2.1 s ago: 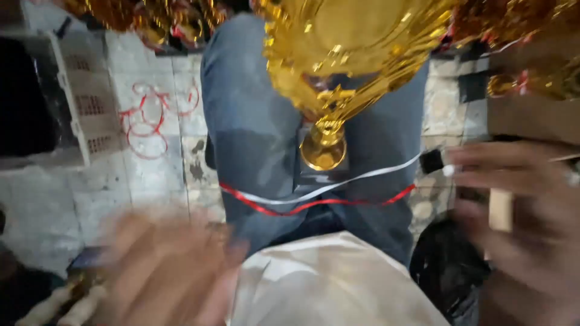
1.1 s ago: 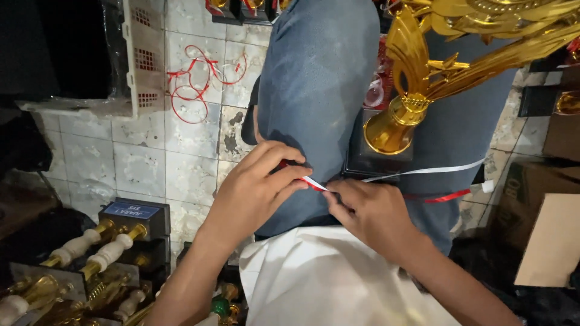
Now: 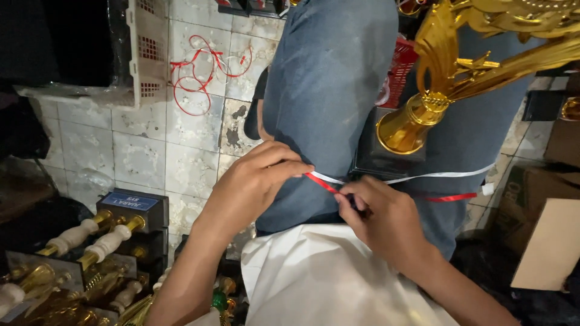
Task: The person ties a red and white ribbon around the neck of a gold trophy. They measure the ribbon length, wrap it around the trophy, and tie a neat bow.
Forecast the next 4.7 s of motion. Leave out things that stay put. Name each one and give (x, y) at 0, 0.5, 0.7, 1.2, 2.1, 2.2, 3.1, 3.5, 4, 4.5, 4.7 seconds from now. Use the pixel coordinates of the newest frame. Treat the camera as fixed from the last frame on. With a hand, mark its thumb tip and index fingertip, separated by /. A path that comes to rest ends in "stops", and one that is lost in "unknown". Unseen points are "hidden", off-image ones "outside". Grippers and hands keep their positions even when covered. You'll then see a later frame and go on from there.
red and white ribbon: (331, 185) (331, 183) (333, 183) (354, 188) (389, 185) (393, 187) (387, 187) (398, 188) (389, 182) (377, 163) (368, 163)
left hand: (294, 170)/(310, 170) (300, 170)/(311, 168) (300, 168)/(311, 167) (327, 191)/(334, 168) (319, 174)/(325, 174) (325, 175)/(326, 177) (311, 170)/(312, 171) (300, 167)/(305, 167) (270, 160)/(273, 158) (246, 146)/(252, 145) (231, 144)/(236, 141)
right hand: (340, 197)/(344, 198) (343, 194)/(343, 190) (349, 198)/(343, 192) (371, 194)/(361, 190) (448, 205)/(431, 184) (454, 208)/(437, 185) (456, 213)/(469, 225) (496, 223)/(482, 226) (509, 210)/(496, 228) (504, 188)/(485, 187) (495, 189)/(477, 178)

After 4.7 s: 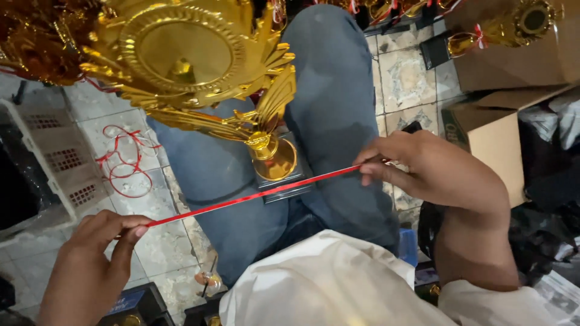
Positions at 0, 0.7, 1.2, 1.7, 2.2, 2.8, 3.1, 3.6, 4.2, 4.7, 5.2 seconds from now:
red and white ribbon: (263, 194) (275, 190) (288, 191) (289, 195) (288, 191) (290, 187) (293, 188) (296, 185) (292, 177) (247, 42) outside
left hand: (138, 231)/(147, 223) (147, 237)/(158, 225) (172, 240)/(181, 237) (170, 271)/(178, 262) (169, 259)/(176, 251) (157, 255)/(166, 260) (156, 268)/(165, 269) (135, 258)/(147, 260) (15, 304)/outside outside outside
right hand: (369, 173)/(356, 167) (374, 151)/(373, 151) (400, 147)/(401, 150) unknown

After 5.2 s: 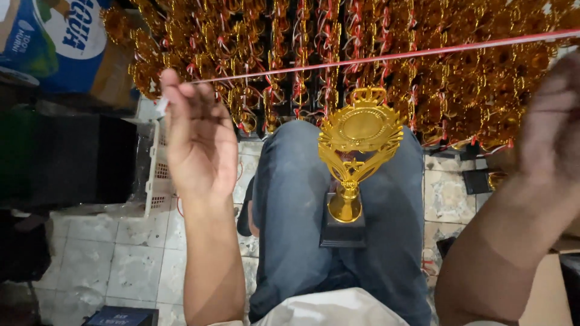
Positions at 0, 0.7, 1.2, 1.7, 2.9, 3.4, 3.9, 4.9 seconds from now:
red and white ribbon: (385, 57) (362, 150) (360, 165) (356, 172) (355, 172) (370, 184) (410, 168) (412, 159)
gold trophy with black base: (353, 166) (353, 166) (353, 166) (353, 166) (353, 166) (353, 166) (356, 134) (367, 147)
left hand: (173, 96)/(169, 75) (241, 155)/(244, 157) (235, 170)/(223, 158) (231, 178)/(219, 166) (236, 179)/(220, 169) (271, 217)/(271, 198) (351, 181)/(352, 181) (310, 159)/(298, 156)
right hand: outside (465, 143)/(481, 136) (474, 162)/(502, 145) (474, 170)/(478, 167) (479, 165)/(470, 162) (505, 183)/(502, 179) (539, 189)/(534, 187) (559, 166)/(551, 163)

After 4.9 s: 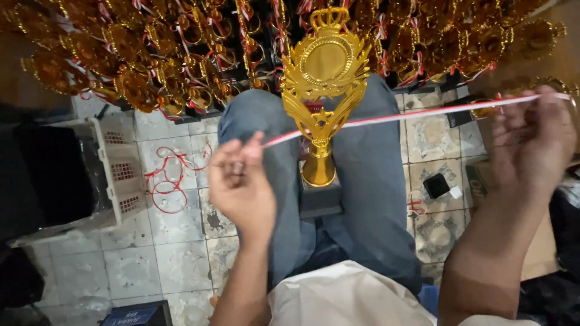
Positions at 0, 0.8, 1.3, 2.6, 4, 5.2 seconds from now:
red and white ribbon: (376, 120) (316, 136) (321, 136) (332, 136) stops
left hand: (254, 149)/(240, 146) (188, 162)/(168, 155) (193, 162)/(174, 156) (195, 180)/(176, 178) (198, 154)/(183, 152) (197, 158)/(175, 151)
right hand: (546, 94)/(537, 92) (444, 112)/(438, 111) (447, 114)/(443, 110) (474, 142)/(465, 145) (458, 112)/(453, 110) (463, 118)/(456, 116)

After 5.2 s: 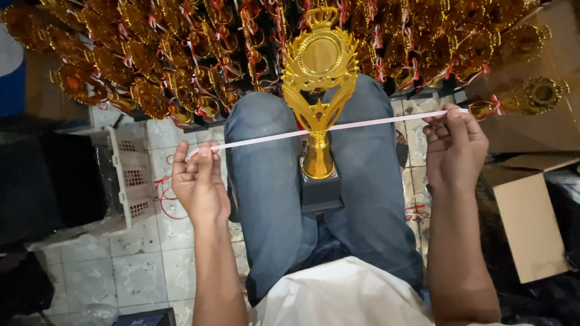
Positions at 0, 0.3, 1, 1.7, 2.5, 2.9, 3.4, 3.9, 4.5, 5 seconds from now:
red and white ribbon: (330, 128) (331, 129) (334, 183) (334, 203) (334, 206) (334, 209) (333, 196) (338, 196) (340, 193) (334, 192)
left hand: (204, 150)/(184, 146) (201, 160)/(181, 153) (315, 257)/(297, 245) (344, 269)/(325, 260) (342, 262)/(326, 246) (337, 259)/(327, 238) (341, 260)/(330, 241) (287, 214)/(310, 209) (327, 180)/(334, 169) (329, 179)/(334, 176)
right hand: (452, 110)/(446, 108) (459, 119)/(451, 120) (373, 266)/(364, 259) (367, 267)/(363, 258) (358, 272)/(357, 269) (381, 226)/(370, 207) (337, 205)/(331, 213) (342, 207)/(340, 218) (346, 197)/(335, 201) (348, 200)/(336, 197)

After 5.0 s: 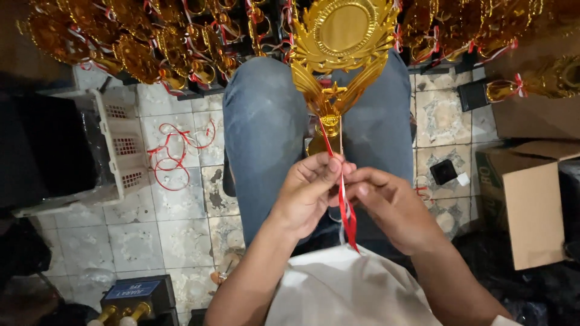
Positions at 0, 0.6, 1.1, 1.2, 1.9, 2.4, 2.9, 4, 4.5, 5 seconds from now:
red and white ribbon: (341, 177) (331, 170) (341, 167) (338, 167) (340, 167) (342, 163) (364, 159) (350, 171) (339, 173) (336, 168)
left hand: (337, 162)/(343, 158) (331, 161)/(337, 158) (337, 160)/(344, 159) (334, 161)/(341, 159) (338, 164)/(341, 164) (339, 165)/(342, 164) (309, 171)/(319, 168) (326, 178)/(333, 172) (336, 181)/(346, 178) (338, 181)/(346, 175)
right hand: (356, 186)/(342, 182) (342, 152)/(329, 149) (350, 141)/(351, 149) (353, 141)/(348, 145) (342, 147)/(332, 132) (347, 137)/(331, 143) (378, 168)/(366, 176) (357, 190)/(346, 192) (351, 195)/(362, 188) (345, 175)/(339, 165)

